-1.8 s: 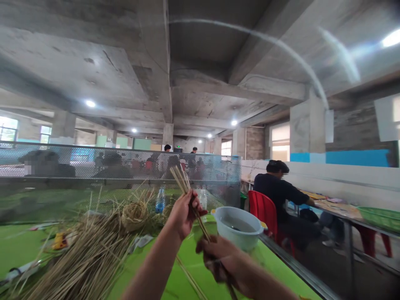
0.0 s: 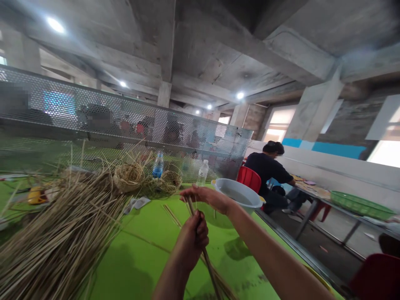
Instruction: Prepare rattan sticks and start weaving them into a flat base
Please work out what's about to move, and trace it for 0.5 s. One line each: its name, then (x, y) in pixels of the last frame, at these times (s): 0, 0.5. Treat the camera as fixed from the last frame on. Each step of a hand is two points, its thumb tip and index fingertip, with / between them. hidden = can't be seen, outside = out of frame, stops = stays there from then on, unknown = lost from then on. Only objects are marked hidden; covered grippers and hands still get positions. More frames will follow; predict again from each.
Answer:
right hand: (193, 184)/(180, 191) (187, 191)/(176, 195)

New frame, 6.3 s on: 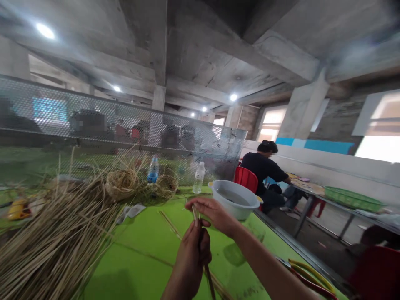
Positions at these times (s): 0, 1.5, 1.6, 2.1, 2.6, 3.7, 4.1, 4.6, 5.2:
bundle of long rattan sticks: (205, 260) (208, 269) stops
right hand: (192, 205)/(185, 209) (194, 211)/(196, 216) (193, 213)/(198, 217) (197, 213)/(197, 214) (198, 214)/(200, 213) stops

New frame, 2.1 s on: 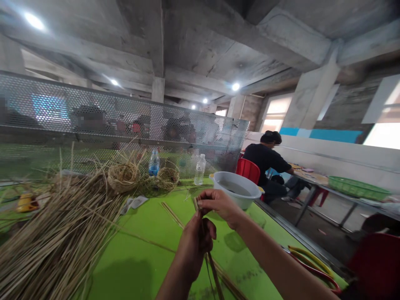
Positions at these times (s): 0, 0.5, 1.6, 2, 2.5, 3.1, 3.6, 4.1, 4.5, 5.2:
left hand: (200, 207)/(214, 213) (199, 206)/(212, 212) (203, 208)/(206, 218) (204, 209)/(207, 216) (205, 210)/(204, 213) (204, 209)/(205, 214) (205, 210)/(207, 220) (204, 210)/(209, 211) stops

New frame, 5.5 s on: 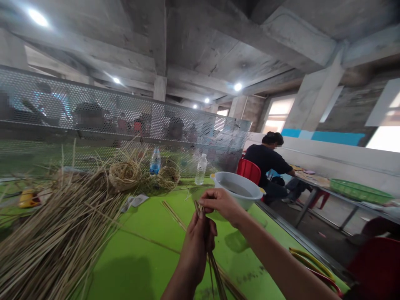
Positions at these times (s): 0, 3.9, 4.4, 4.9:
bundle of long rattan sticks: (209, 254) (219, 263) (221, 265) (222, 266)
left hand: (204, 209)/(212, 219) (192, 227)/(188, 216) (194, 232)/(189, 221) (194, 231)/(189, 219)

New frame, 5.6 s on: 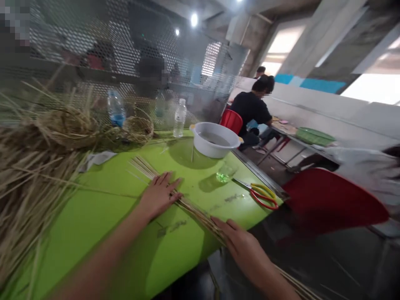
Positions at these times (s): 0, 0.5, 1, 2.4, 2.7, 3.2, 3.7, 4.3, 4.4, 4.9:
bundle of long rattan sticks: (206, 221) (218, 228) (216, 225) (241, 169) (247, 157) (249, 156) (253, 155) (261, 160) (265, 163) (281, 181)
scissors with red and yellow handles: (256, 192) (256, 192) (256, 192) (256, 192) (256, 192) (252, 186) (283, 208) (264, 199) (267, 195) (281, 207)
left hand: (181, 193)/(181, 179) (179, 192)/(179, 177) (178, 191)/(178, 175) (249, 172)/(239, 179) (254, 160)/(241, 168) (256, 158)/(245, 166) (261, 157)/(249, 166) (271, 162)/(257, 171) (275, 166)/(260, 175) (295, 187)/(279, 194)
right hand: (226, 233)/(211, 219) (245, 248)/(238, 244) (242, 242)/(240, 248) (330, 201)/(324, 194) (266, 196)/(258, 187) (263, 195)/(256, 184) (295, 235)/(275, 206) (262, 219)/(259, 195) (265, 215)/(261, 192) (278, 220)/(269, 198)

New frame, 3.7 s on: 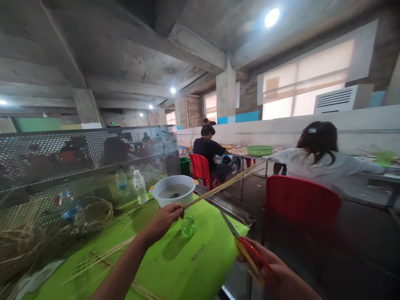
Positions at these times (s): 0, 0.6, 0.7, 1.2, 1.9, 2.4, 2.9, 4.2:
bundle of long rattan sticks: (180, 209) (185, 212) (187, 213) (203, 224) (228, 251) (228, 264) (228, 268) (148, 175)
scissors with red and yellow handles: (241, 243) (208, 246) (206, 241) (218, 249) (242, 281) outside (246, 299) (217, 236)
left hand: (184, 210)/(183, 219) (189, 211)/(187, 222) (192, 213)/(189, 225) (210, 226)/(207, 237) (238, 257)/(233, 270) (242, 271)/(239, 285) (241, 275)/(240, 288) (156, 176)/(156, 186)
right hand: (257, 274)/(236, 244) (207, 273)/(203, 244) (205, 267)/(202, 240) (210, 268)/(209, 243) (235, 298)/(231, 278) outside/(234, 293) outside/(233, 287) (224, 238)/(217, 241)

